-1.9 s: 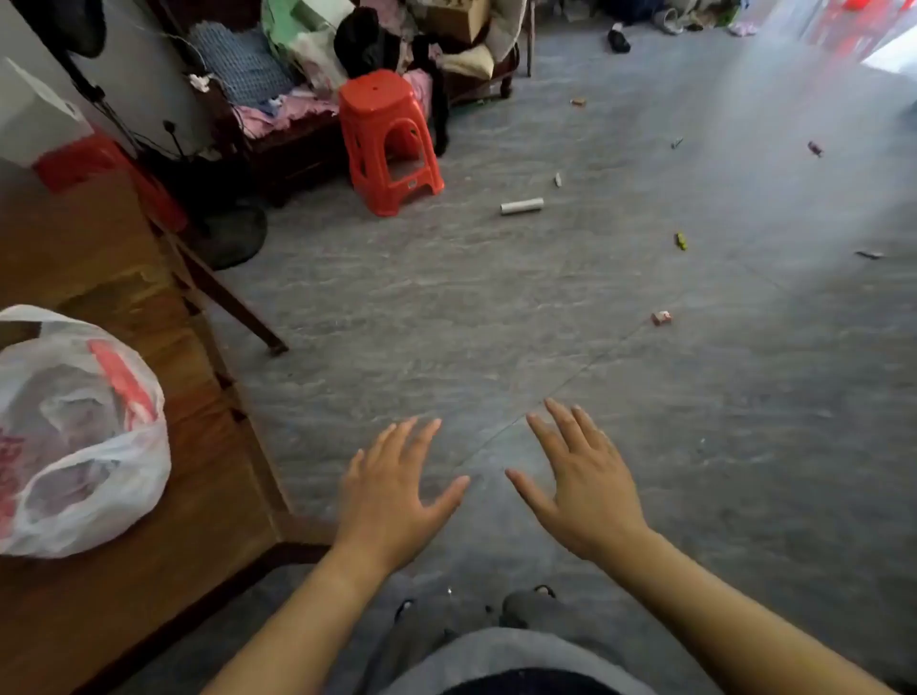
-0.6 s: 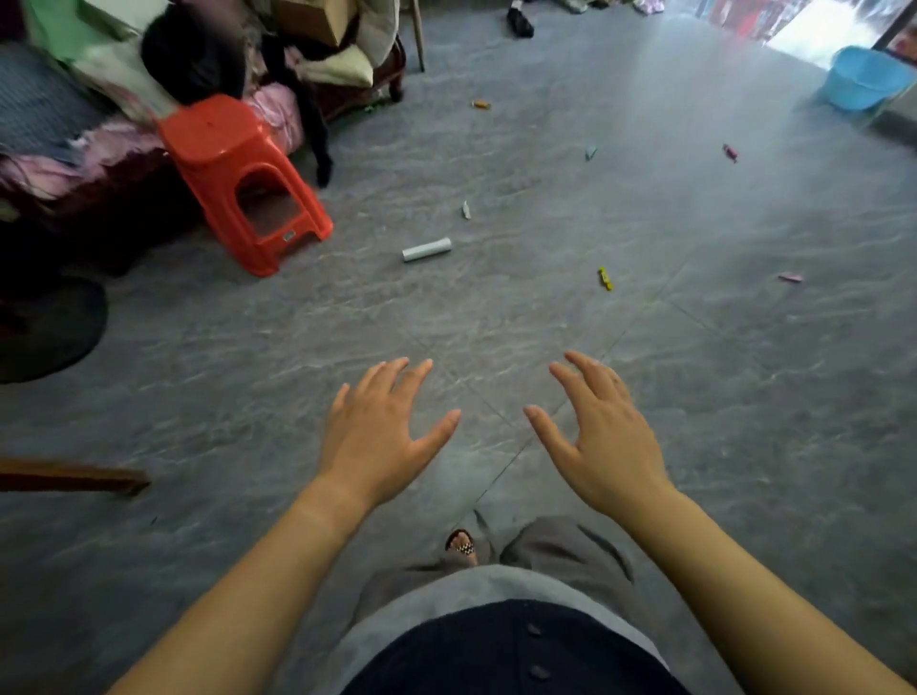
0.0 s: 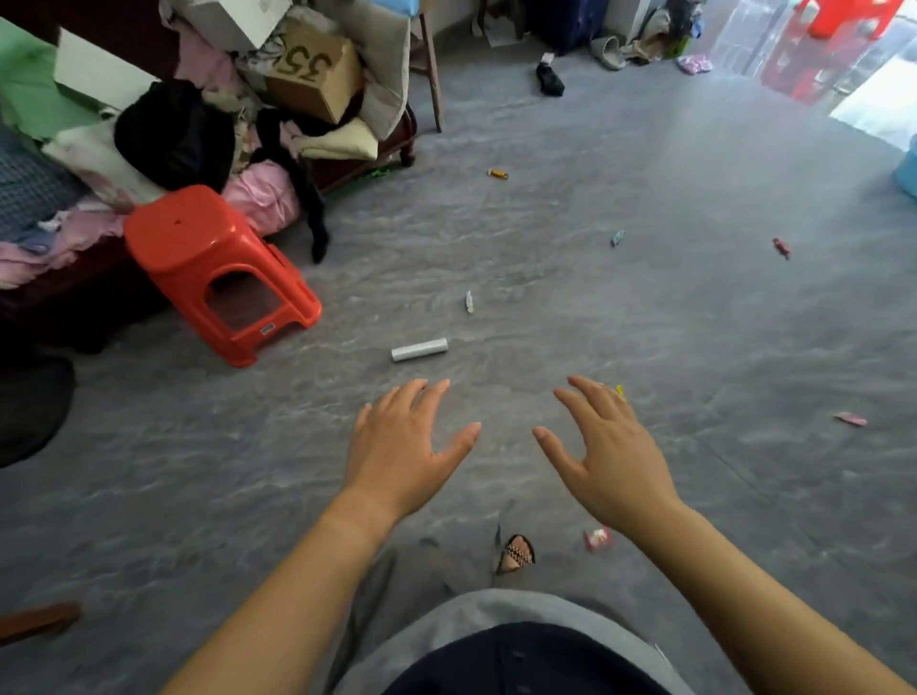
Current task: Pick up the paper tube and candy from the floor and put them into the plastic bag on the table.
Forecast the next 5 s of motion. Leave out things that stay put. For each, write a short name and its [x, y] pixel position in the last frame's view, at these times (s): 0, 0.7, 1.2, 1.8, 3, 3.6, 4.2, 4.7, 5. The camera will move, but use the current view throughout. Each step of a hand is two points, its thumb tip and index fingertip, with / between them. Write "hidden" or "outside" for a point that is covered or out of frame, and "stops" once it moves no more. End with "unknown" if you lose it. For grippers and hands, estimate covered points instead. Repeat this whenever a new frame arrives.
white paper tube: [418, 350] [418, 350] [418, 350] [418, 350] [418, 350] [420, 338] [423, 309] [420, 158] [427, 118]
light blue wrapped candy: [468, 302] [468, 302] [468, 302] [468, 302] [453, 309] [464, 306] [458, 272] [486, 114] [486, 56]
left hand: [476, 427]/[448, 377] [449, 117]/[429, 128] [455, 195]/[437, 207] [452, 309]/[441, 301] [442, 324]/[435, 317] [429, 325]/[418, 331] [424, 293]/[410, 282] [424, 132]/[398, 111] [430, 85]/[400, 61]
right hand: [539, 429]/[554, 390] [494, 111]/[503, 105] [472, 185]/[472, 181] [464, 298]/[465, 289] [456, 311]/[449, 305] [465, 309]/[462, 303] [459, 274]/[454, 269] [482, 117]/[478, 109] [481, 61]/[474, 49]

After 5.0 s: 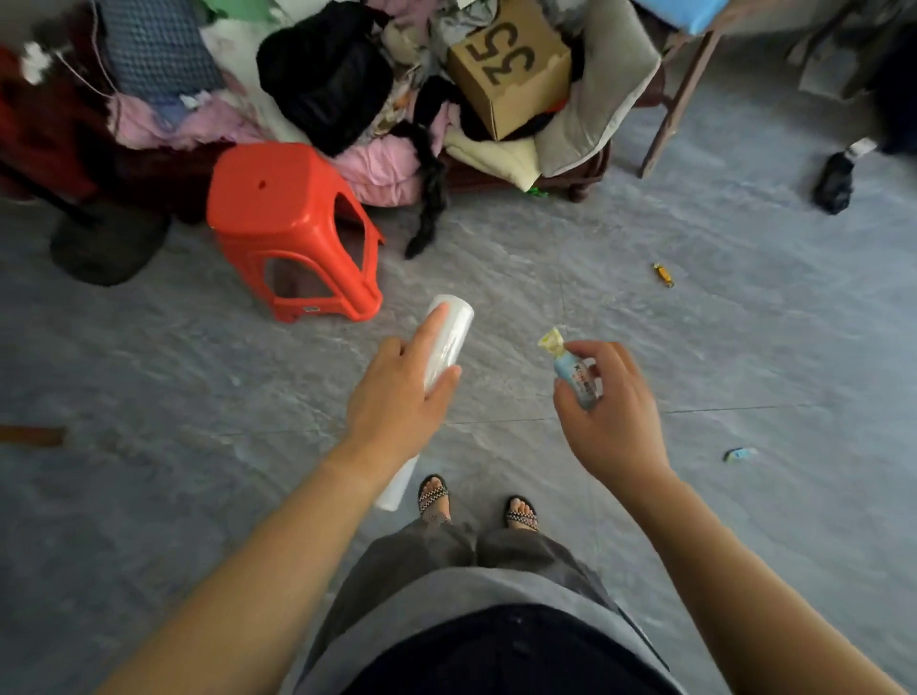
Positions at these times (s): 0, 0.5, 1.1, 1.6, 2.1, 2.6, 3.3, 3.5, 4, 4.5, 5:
white paper tube: [424, 401] [247, 578] outside outside outside outside outside outside outside outside outside
light blue wrapped candy: [575, 373] [332, 466] outside outside outside outside outside outside outside outside outside
left hand: [455, 365]/[438, 300] [244, 524]/[189, 483] outside outside outside outside outside outside outside outside outside
right hand: [559, 379]/[564, 349] [350, 465]/[329, 440] outside outside outside outside outside outside outside outside outside

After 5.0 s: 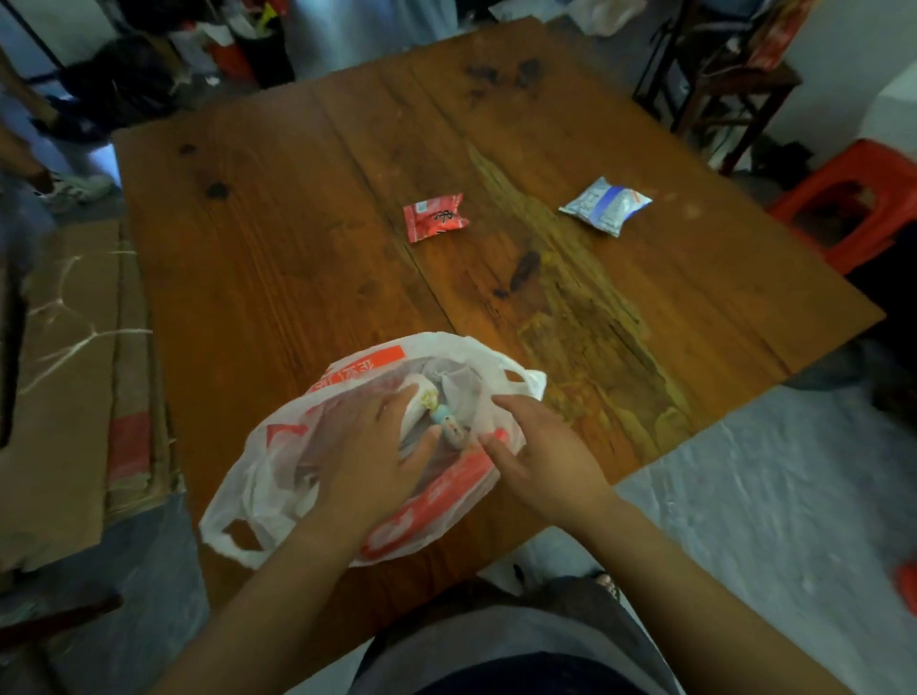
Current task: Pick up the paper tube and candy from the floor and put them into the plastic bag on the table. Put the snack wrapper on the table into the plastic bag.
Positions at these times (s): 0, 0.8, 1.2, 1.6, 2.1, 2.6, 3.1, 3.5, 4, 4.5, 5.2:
white paper tube: [405, 418] [438, 450] stops
blue and silver snack wrapper: [605, 206] [605, 206] [605, 206] [605, 206] [625, 226] [628, 227] [617, 216] [568, 227] [561, 230] [604, 233] [696, 260]
red snack wrapper: [434, 218] [434, 218] [434, 218] [434, 218] [434, 218] [434, 218] [434, 218] [434, 218] [433, 218] [513, 260] [610, 304]
left hand: [431, 428]/[409, 392] [656, 344]/[592, 310] [624, 279]/[580, 285] [631, 263]/[586, 246] [632, 260]/[587, 259] [630, 263]/[587, 259] [611, 241]/[571, 235] [508, 218]/[475, 202] [474, 212]/[443, 198] [544, 242]/[507, 231] [642, 289]/[614, 278]
right hand: [479, 430]/[486, 387] [758, 342]/[739, 307] [694, 258]/[675, 229] [646, 220]/[622, 195] [652, 223]/[623, 205] [651, 229]/[620, 211] [629, 209]/[610, 191] [576, 219]/[563, 197] [563, 227]/[552, 204] [603, 235]/[593, 209] [707, 258]/[682, 240]

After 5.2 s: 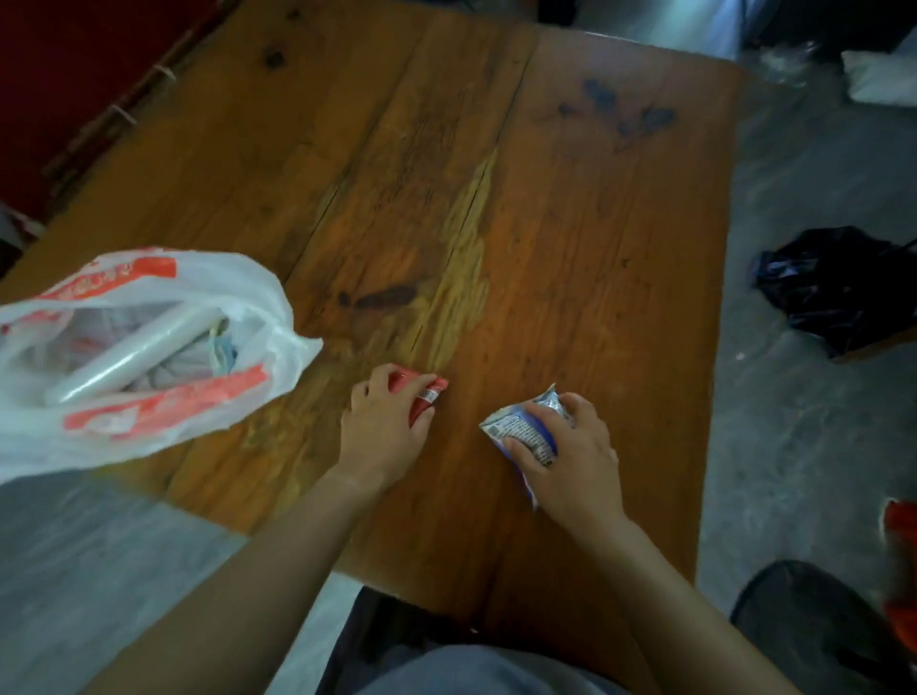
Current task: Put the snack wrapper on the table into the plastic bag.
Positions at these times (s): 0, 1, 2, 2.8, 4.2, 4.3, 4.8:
blue and silver snack wrapper: [529, 434] [201, 466] [212, 313] [133, 309] [89, 312] [89, 312] hidden
red snack wrapper: [418, 394] [119, 481] [176, 354] [176, 354] [176, 354] [176, 354] hidden
white and red plastic bag: [150, 361] [150, 361] [150, 361] [150, 343] [78, 340] [78, 340] hidden
left hand: [431, 405]/[428, 372] [109, 505]/[86, 464] [52, 280]/[49, 250] [115, 223]/[136, 226] outside/[56, 378] outside/[60, 489] outside
right hand: [509, 438]/[528, 400] [170, 481]/[200, 414] [185, 316]/[222, 273] [102, 302]/[159, 277] outside/[108, 466] outside/[103, 600] outside

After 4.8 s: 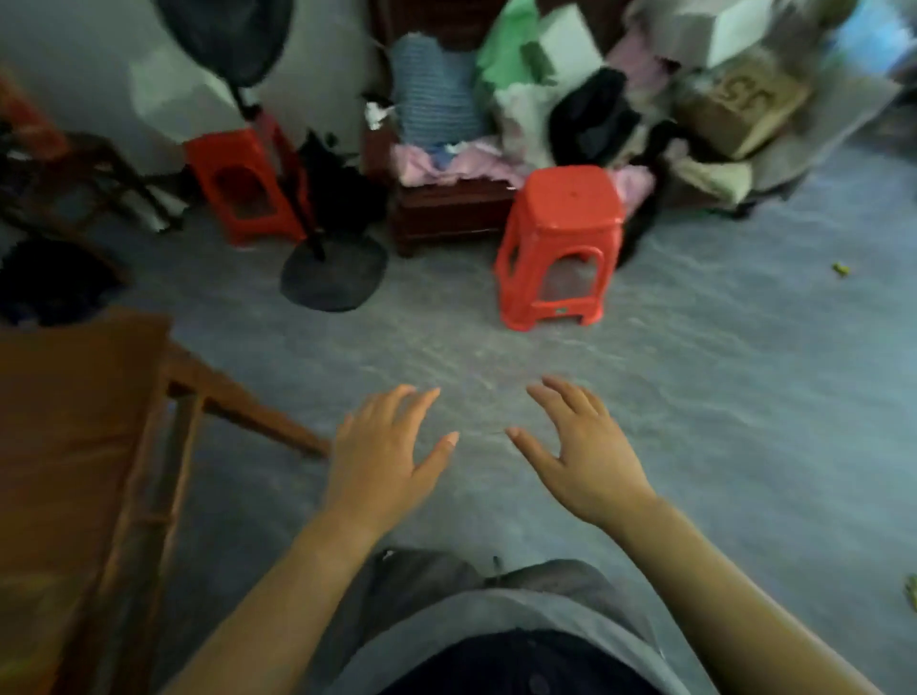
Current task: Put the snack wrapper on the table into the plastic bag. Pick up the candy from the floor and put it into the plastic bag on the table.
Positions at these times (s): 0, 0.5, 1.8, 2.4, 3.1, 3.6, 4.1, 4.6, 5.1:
gold wrapped candy: [840, 268] [840, 268] [840, 268] [840, 268] [840, 268] [834, 262] [845, 271] outside outside
left hand: [450, 432]/[429, 398] [650, 250]/[634, 236] outside outside [910, 186]/[902, 184] [820, 254]/[824, 249] [823, 256]/[830, 249] outside outside
right hand: [507, 428]/[526, 386] [678, 272]/[699, 265] outside outside outside [836, 263]/[837, 261] [847, 268]/[849, 267] outside outside

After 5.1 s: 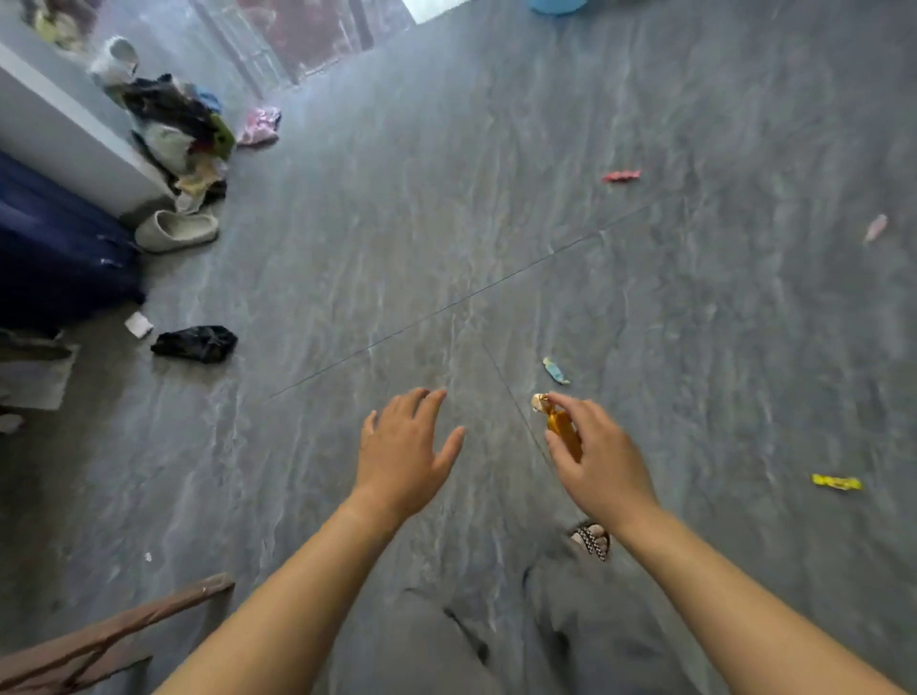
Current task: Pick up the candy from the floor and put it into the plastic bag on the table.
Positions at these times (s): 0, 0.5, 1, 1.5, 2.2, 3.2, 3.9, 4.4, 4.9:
gold wrapped candy: [563, 427] [653, 418] [615, 419] [616, 424] [852, 422] hidden hidden hidden hidden
light blue wrapped candy: [555, 371] [555, 371] [563, 375] [578, 375] [782, 326] hidden hidden hidden hidden
left hand: [460, 426]/[439, 387] [592, 389]/[593, 367] [562, 379]/[565, 368] [579, 378]/[574, 369] [805, 333]/[784, 308] unknown
right hand: [545, 431]/[545, 395] [646, 412]/[657, 397] [611, 416]/[622, 405] [614, 428]/[619, 420] [842, 421]/[873, 392] unknown

